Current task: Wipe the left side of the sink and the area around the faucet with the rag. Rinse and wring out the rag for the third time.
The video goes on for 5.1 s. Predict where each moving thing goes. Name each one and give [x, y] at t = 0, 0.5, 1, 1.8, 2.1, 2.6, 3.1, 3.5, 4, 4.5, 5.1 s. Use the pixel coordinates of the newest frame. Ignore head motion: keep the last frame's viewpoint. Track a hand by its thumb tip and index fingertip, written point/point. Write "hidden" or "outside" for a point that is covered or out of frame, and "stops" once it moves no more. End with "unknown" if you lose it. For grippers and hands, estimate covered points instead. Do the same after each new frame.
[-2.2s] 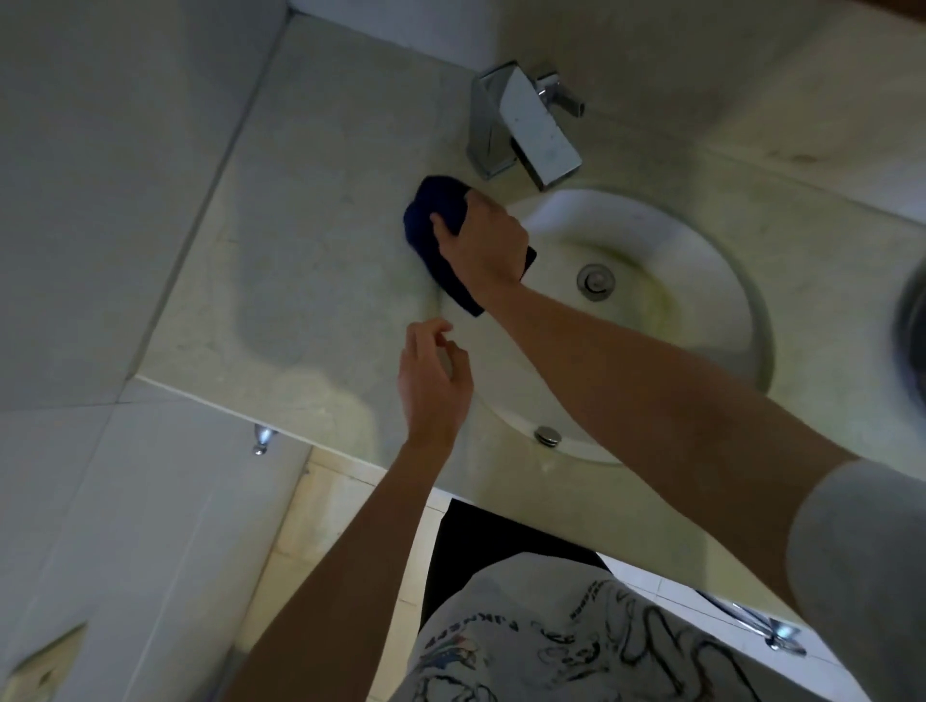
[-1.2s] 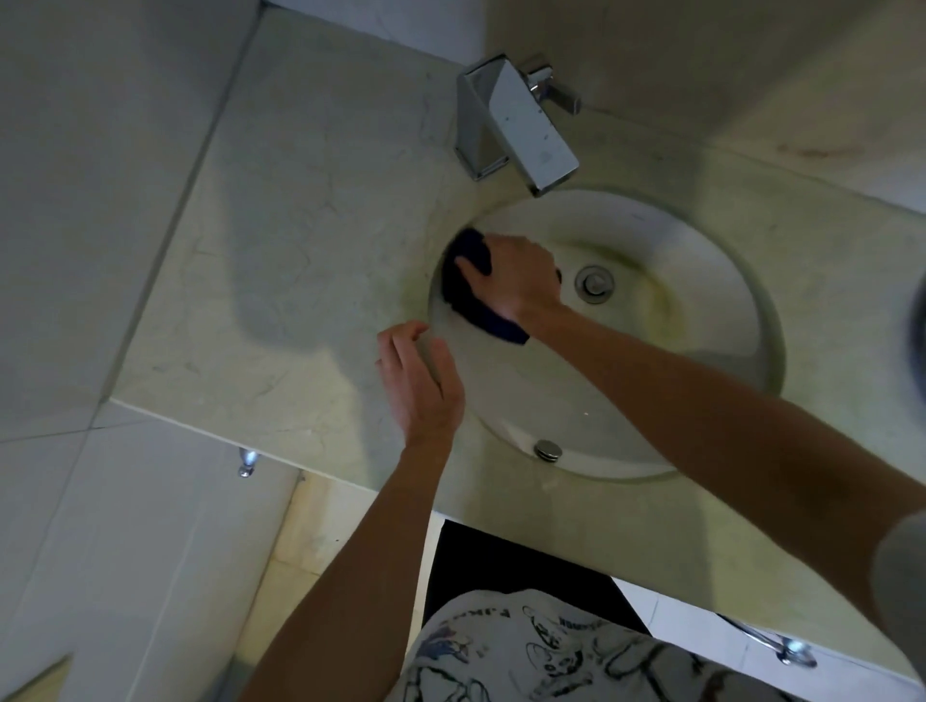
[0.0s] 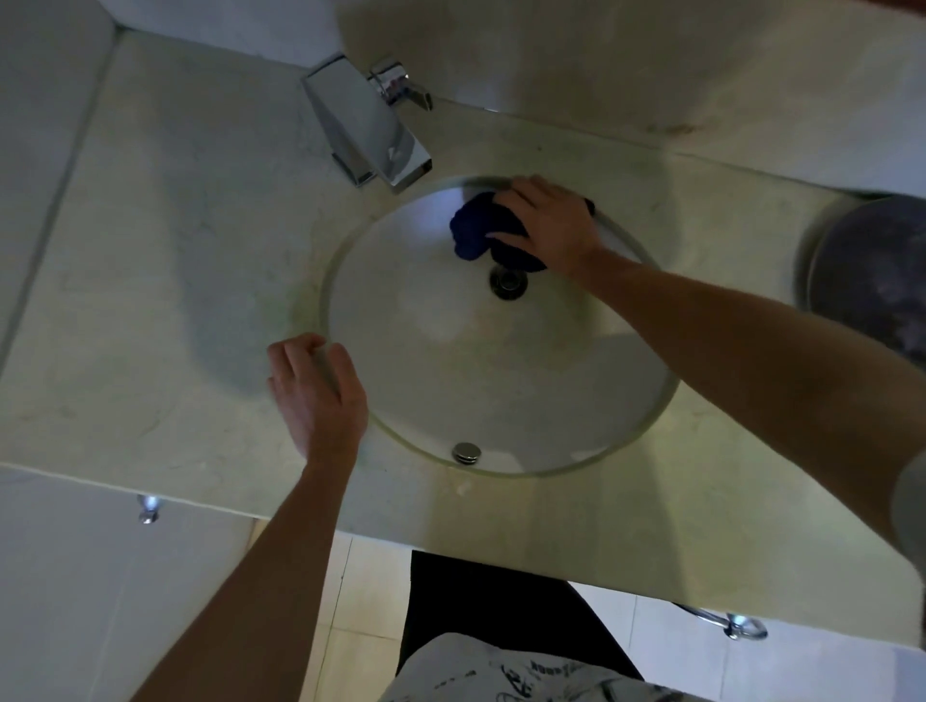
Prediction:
dark blue rag: [501, 229] [598, 342] [469, 422] [355, 294] [407, 275] [422, 255] [419, 222] [421, 231] [418, 226] [417, 241] [418, 233]
left hand: [332, 353]/[324, 350] [329, 352]/[322, 350] [324, 352]/[323, 351] [331, 345]/[307, 333] [357, 320]/[358, 301] [463, 265]/[424, 248] [446, 237]/[416, 210] [451, 233]/[428, 236] [450, 223]/[420, 240] [445, 227]/[425, 233] [445, 223]/[424, 220]
right hand: [496, 228]/[510, 198] [595, 336]/[611, 307] [471, 421]/[487, 397] [334, 279]/[356, 258] [404, 263]/[423, 256] [439, 281]/[429, 264] [415, 94]/[408, 100] [430, 103]/[419, 109] [441, 86]/[423, 97] [467, 176]/[458, 204] [460, 224]/[421, 280]

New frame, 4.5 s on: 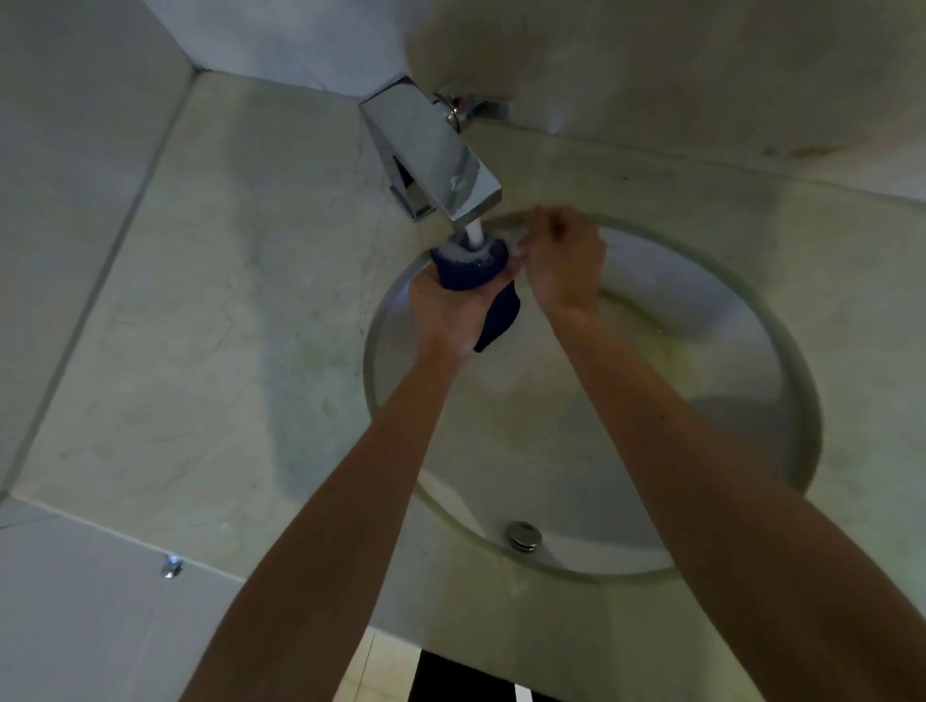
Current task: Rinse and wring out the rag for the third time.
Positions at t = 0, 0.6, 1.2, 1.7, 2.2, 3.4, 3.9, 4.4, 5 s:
dark blue rag: [477, 282] [479, 274] [515, 309] [491, 293] [487, 296] [620, 383] [622, 372] [624, 361] [577, 355]
left hand: [509, 267]/[487, 272] [510, 262]/[487, 259] [526, 379]/[495, 319] [531, 288]/[490, 260] [513, 282]/[483, 293] [657, 283]/[685, 293] unknown
right hand: [538, 210]/[525, 240] [527, 263]/[478, 323] [515, 277]/[497, 275] [477, 280]/[486, 264] [531, 274]/[527, 244] [612, 370]/[531, 400] unknown

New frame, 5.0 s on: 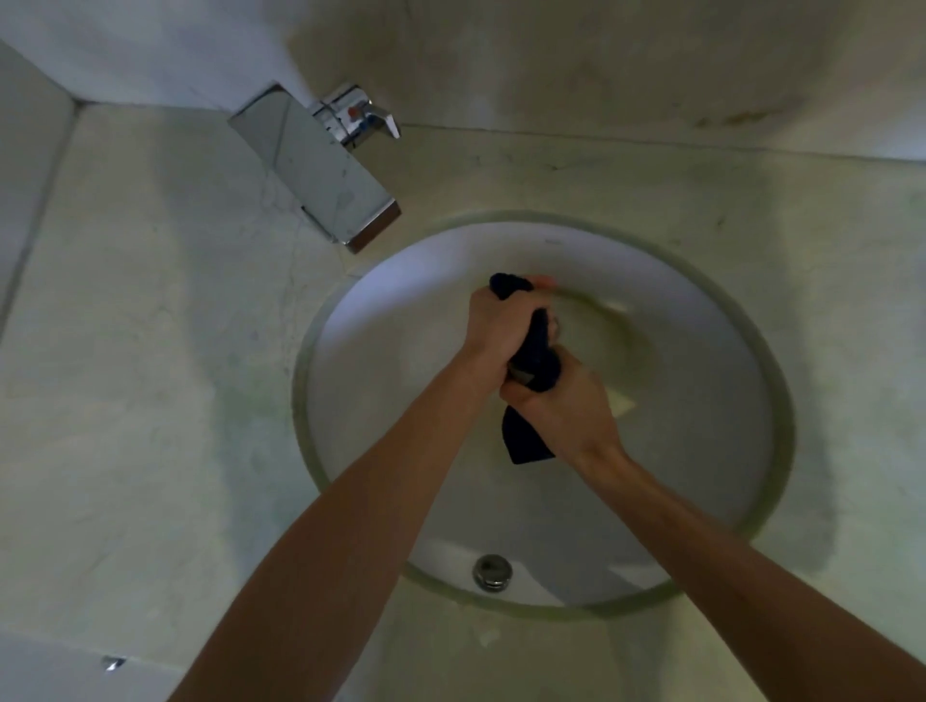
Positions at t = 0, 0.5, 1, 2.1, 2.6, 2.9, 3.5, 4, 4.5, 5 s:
dark blue rag: [530, 365] [592, 410] [584, 411] [536, 398] [534, 391] [533, 387] [531, 379] [527, 393] [583, 371] [554, 327]
left hand: [548, 300]/[553, 296] [536, 283]/[583, 286] [516, 234]/[565, 275] [557, 321]/[558, 345] unknown
right hand: [506, 386]/[522, 379] [578, 371]/[484, 399] [628, 461]/[539, 460] [502, 422]/[511, 423] unknown

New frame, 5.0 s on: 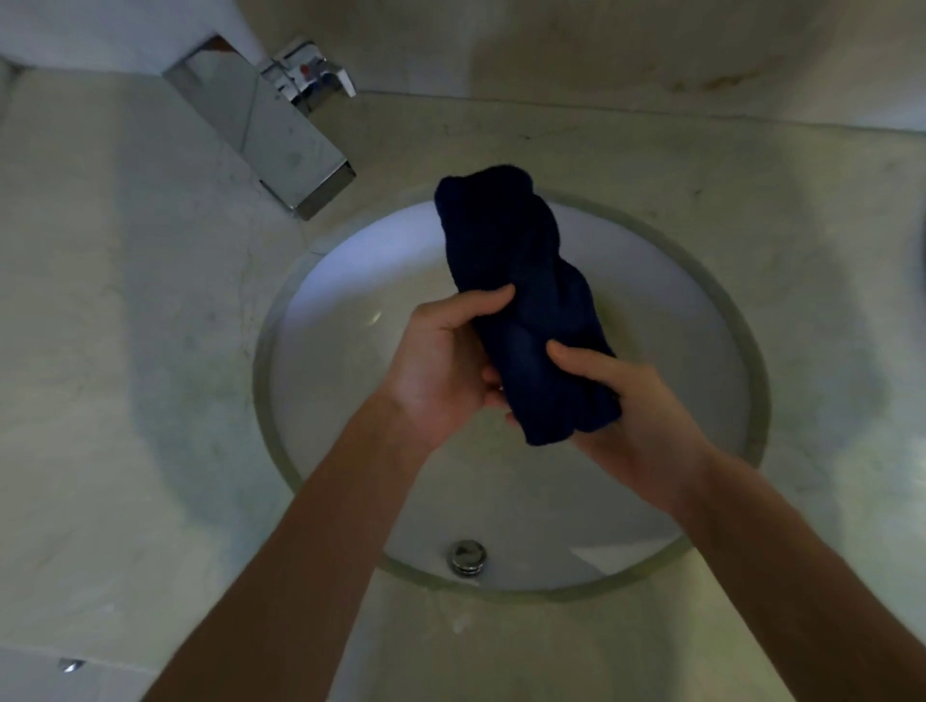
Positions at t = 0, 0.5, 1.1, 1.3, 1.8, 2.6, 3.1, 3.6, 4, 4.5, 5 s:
dark blue rag: [524, 301] [589, 327] [578, 289] [572, 281] [604, 282] [534, 233] [431, 334] [329, 307] [269, 241] [381, 227] [365, 228]
left hand: [522, 298]/[544, 297] [605, 396]/[586, 332] [537, 250]/[574, 251] [552, 204]/[564, 201] [557, 295]/[536, 291] [485, 255]/[467, 259] [401, 305]/[406, 288] [256, 265]/[252, 265] [216, 178]/[187, 186] [299, 239]/[273, 252] [320, 237]/[289, 245]
right hand: [544, 356]/[503, 346] [613, 302]/[568, 311] [570, 320]/[585, 199] [568, 258]/[575, 228] [653, 185]/[621, 200] [583, 261]/[594, 250] [490, 350]/[478, 265] [370, 336]/[378, 315] [275, 227]/[319, 247] [399, 175]/[435, 141] [343, 111]/[346, 127]

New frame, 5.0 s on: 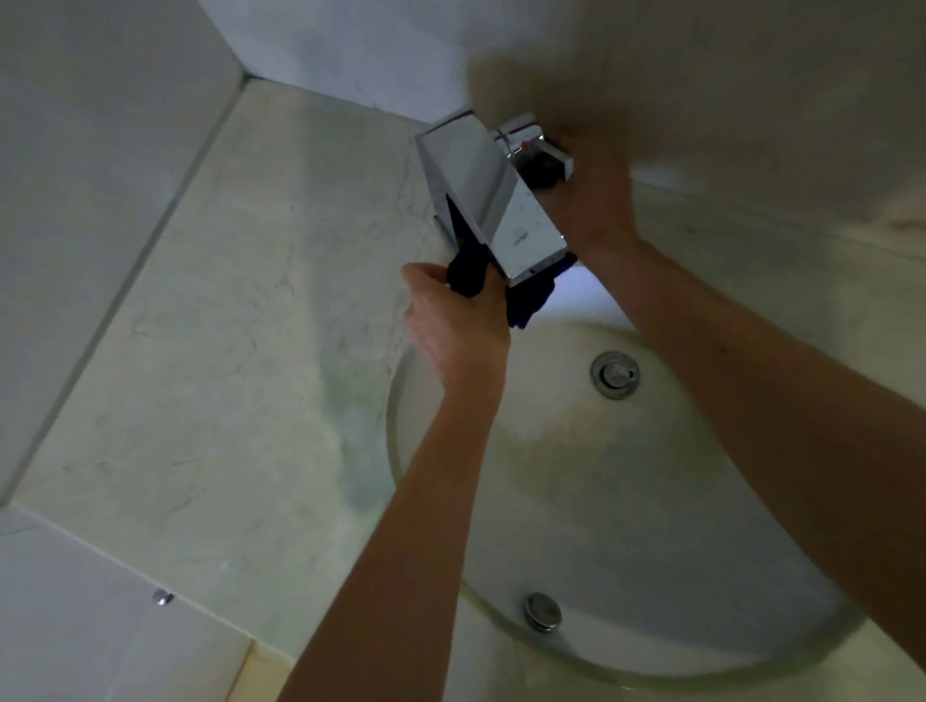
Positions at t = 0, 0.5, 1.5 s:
dark blue rag: [521, 282] [582, 353] outside
left hand: [480, 282]/[452, 284] [523, 345]/[485, 369] outside
right hand: [531, 177]/[528, 190] [633, 321]/[664, 307] outside

